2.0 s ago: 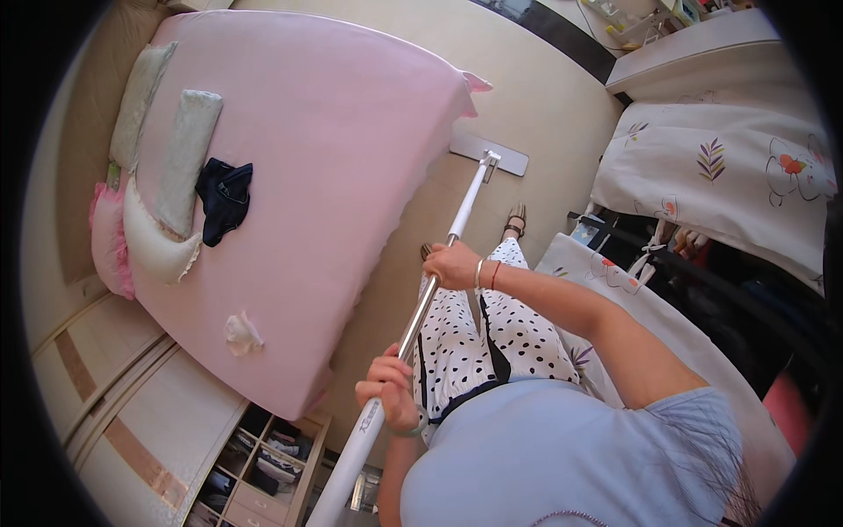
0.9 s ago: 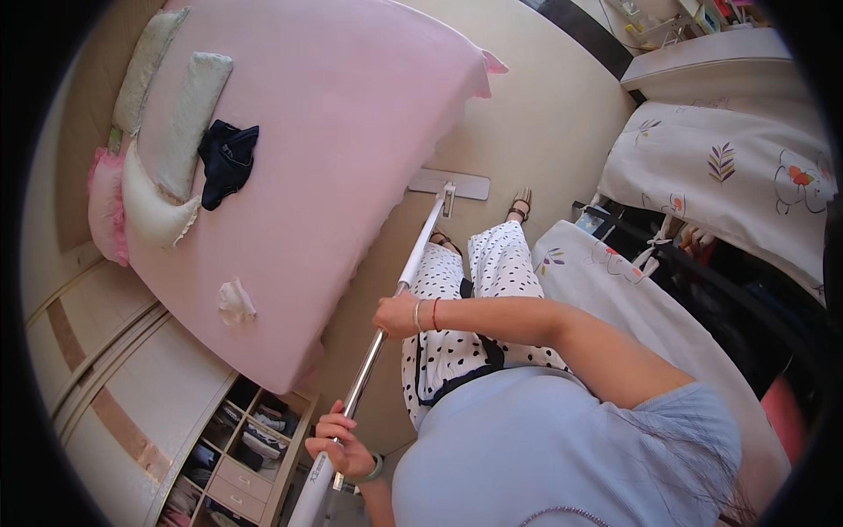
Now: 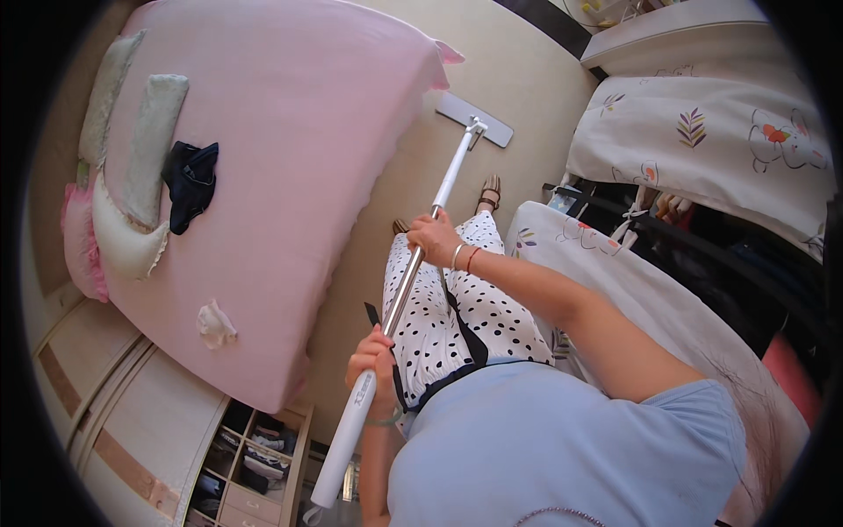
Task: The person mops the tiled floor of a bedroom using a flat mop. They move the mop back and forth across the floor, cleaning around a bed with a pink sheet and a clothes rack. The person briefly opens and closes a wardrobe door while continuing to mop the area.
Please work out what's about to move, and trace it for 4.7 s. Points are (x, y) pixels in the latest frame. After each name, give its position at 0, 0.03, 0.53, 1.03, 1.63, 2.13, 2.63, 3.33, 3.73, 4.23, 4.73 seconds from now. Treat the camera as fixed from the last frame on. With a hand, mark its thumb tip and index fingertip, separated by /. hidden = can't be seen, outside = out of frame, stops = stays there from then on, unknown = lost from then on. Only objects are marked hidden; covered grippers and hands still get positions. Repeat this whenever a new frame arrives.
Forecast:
white flat mop: (436, 211) (429, 220) (375, 287) (525, 109) (529, 155) (390, 282) (474, 214) (505, 220) (421, 294) (483, 269) (484, 290)
left hand: (387, 350)/(382, 363) (378, 367)/(374, 378) (313, 458)/(321, 456) (469, 187)/(468, 200) (492, 252)/(486, 264) (319, 428)/(316, 436) (379, 335)/(382, 344) (453, 336)/(448, 348) (353, 444)/(350, 451) (414, 397)/(409, 404) (417, 395)/(411, 404)
right hand: (417, 249)/(416, 248) (410, 261)/(408, 260) (367, 336)/(369, 334) (485, 151)/(484, 149) (487, 182)/(491, 183) (358, 321)/(365, 317) (437, 251)/(436, 251) (459, 243)/(464, 245) (380, 329)/(386, 326) (444, 304)/(447, 303) (442, 305)/(446, 306)

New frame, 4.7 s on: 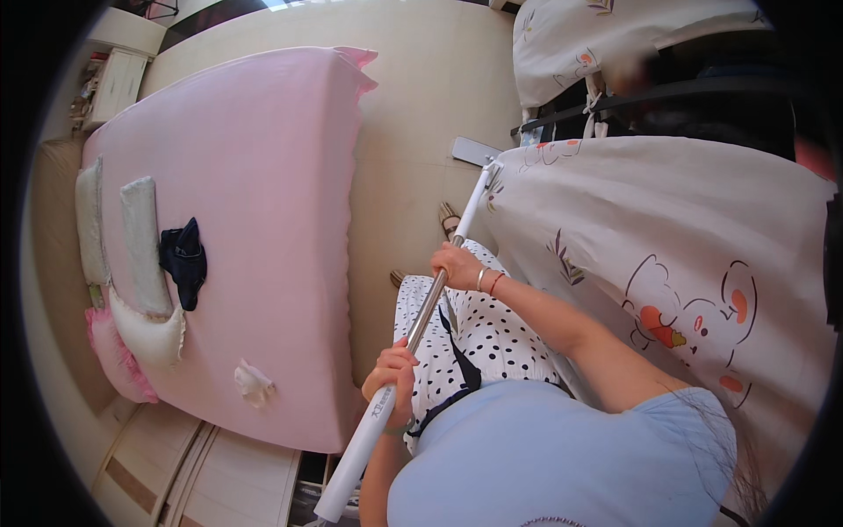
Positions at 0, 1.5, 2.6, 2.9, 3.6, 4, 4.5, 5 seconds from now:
white flat mop: (458, 238) (376, 227) (377, 324) (384, 263) (389, 450) (390, 449) (380, 353) (392, 439)
left hand: (410, 367)/(405, 379) (368, 351)/(365, 363) (379, 462)/(380, 465) (396, 386)/(391, 397) outside outside (396, 446)/(395, 454) outside
right hand: (437, 277)/(441, 276) (392, 240)/(392, 241) (394, 340)/(391, 340) (402, 271)/(402, 272) (404, 460)/(404, 458) (405, 457)/(405, 454) (399, 335)/(395, 336) (405, 447)/(403, 446)

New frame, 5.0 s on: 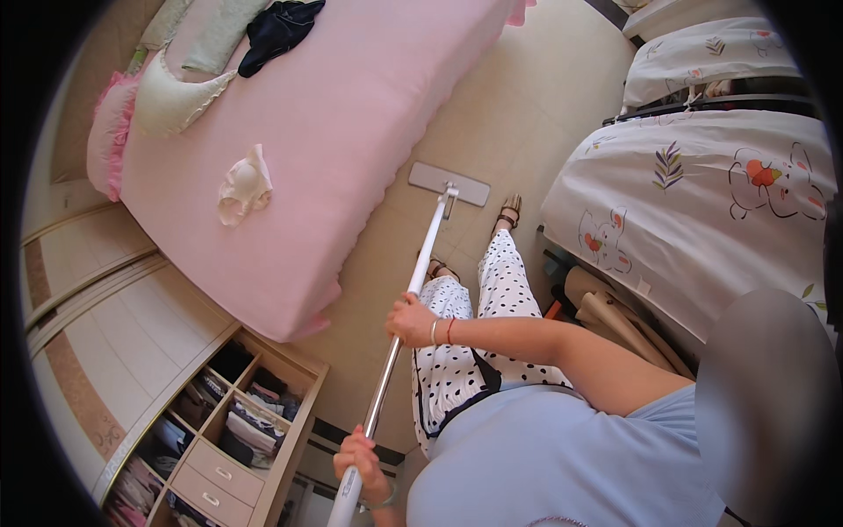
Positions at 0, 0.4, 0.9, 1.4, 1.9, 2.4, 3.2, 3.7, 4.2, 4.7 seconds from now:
white flat mop: (411, 295) (409, 292) (546, 118) (550, 170) (448, 287) (477, 270) (482, 304) (519, 273) (515, 254) (383, 378)
left hand: (361, 450)/(362, 457) (338, 452)/(344, 457) (498, 180)/(494, 194) (512, 253)/(508, 265) (379, 421)/(373, 430) (407, 407)/(409, 414) (445, 441)/(440, 448) (488, 417)/(479, 420) (478, 365)/(473, 373) (345, 493)/(344, 497)
right hand: (400, 336)/(398, 334) (398, 338)/(401, 334) (512, 154)/(510, 152) (511, 199)/(511, 197) (405, 314)/(407, 314) (439, 301)/(440, 301) (438, 328)/(440, 328) (474, 301)/(472, 301) (483, 264)/(482, 264) (369, 399)/(367, 396)

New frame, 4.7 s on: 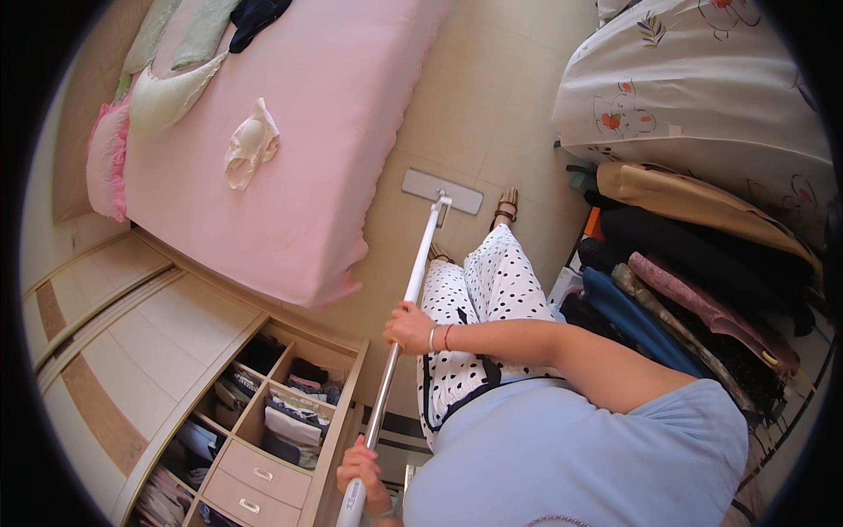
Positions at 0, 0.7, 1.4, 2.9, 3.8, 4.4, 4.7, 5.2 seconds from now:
white flat mop: (408, 304) (476, 171) (410, 305) (399, 320) (518, 163) (517, 248) (496, 290) (451, 328)
left hand: (364, 462)/(365, 469) (440, 302)/(436, 314) (354, 463)/(359, 468) (349, 471)/(351, 473) (503, 283)/(500, 296) (476, 373)/(472, 385) (445, 414)/(439, 427) (403, 477)/(394, 479)
right hand: (398, 346)/(396, 343) (466, 209)/(464, 207) (396, 344)/(395, 342) (385, 354)/(384, 350) (487, 191)/(487, 189) (484, 263)/(485, 262) (457, 294)/(463, 296) (416, 351)/(420, 347)

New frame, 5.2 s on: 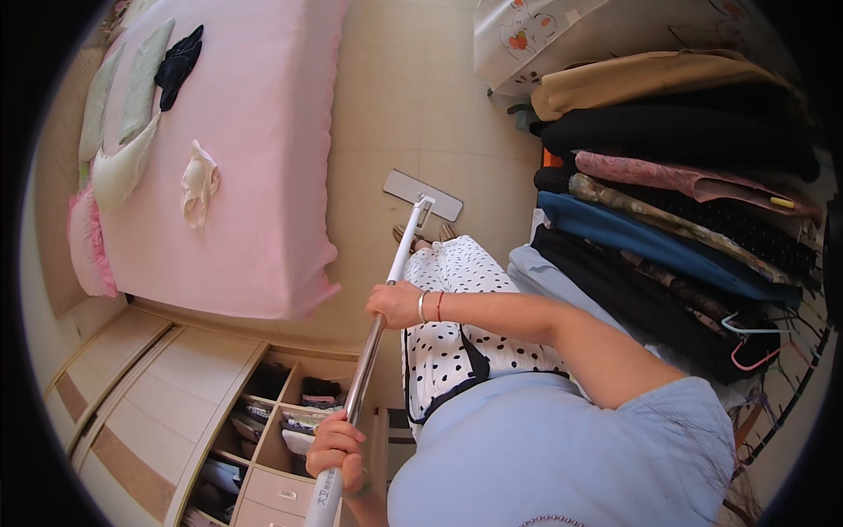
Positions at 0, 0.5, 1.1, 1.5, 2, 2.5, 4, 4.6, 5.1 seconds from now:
white flat mop: (391, 283) (481, 226) (509, 247) (479, 284) (375, 314) (394, 320) (390, 310) (346, 331) (361, 259)
left hand: (355, 451)/(348, 455) (427, 347)/(426, 358) (472, 355)/(469, 367) (436, 396)/(425, 407) (324, 449)/(315, 459) (367, 472)/(350, 472) (373, 458)/(356, 472) (365, 476)/(356, 487) (402, 416)/(389, 432)
right hand: (379, 324)/(383, 319) (462, 256)/(465, 252) (483, 263)/(486, 266) (454, 288)/(462, 294) (347, 318)/(356, 320) (381, 336)/(382, 334) (370, 312)/(381, 316) (363, 340)/(362, 341) (385, 277)/(381, 268)

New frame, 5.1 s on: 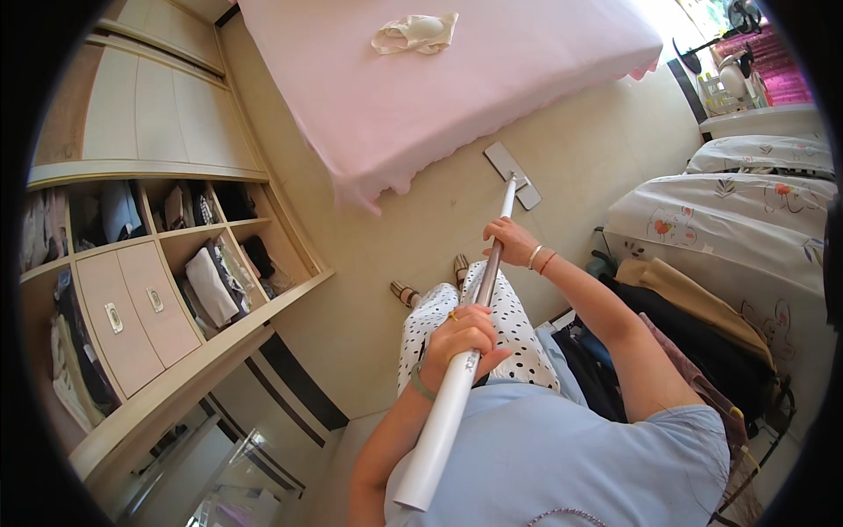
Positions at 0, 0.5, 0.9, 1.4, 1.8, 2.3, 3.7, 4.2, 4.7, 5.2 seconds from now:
white flat mop: (503, 221) (411, 273) (342, 363) (374, 304) (424, 252) (341, 349) (245, 276) stops
cream sliding wardrobe door: (138, 112) (138, 112) (138, 112) (138, 112) (138, 112) (138, 112) (138, 112) (62, 139) (63, 140) (49, 187)
left hand: (510, 348)/(486, 352) (368, 399)/(358, 412) (306, 487)/(307, 494) (331, 430)/(327, 438) (375, 367)/(371, 381) (302, 469)/(301, 477) (138, 262)/(148, 239) (98, 226)/(113, 202) (104, 231)/(117, 213) (116, 239)/(122, 237)
right hand: (486, 249)/(492, 241) (410, 292)/(412, 291) (359, 386)/(357, 385) (392, 323)/(389, 323) (435, 270)/(431, 269) (363, 365)/(358, 363) (248, 261)/(245, 268) (114, 149)/(122, 152) (110, 151)/(114, 156) (106, 199)/(112, 202)

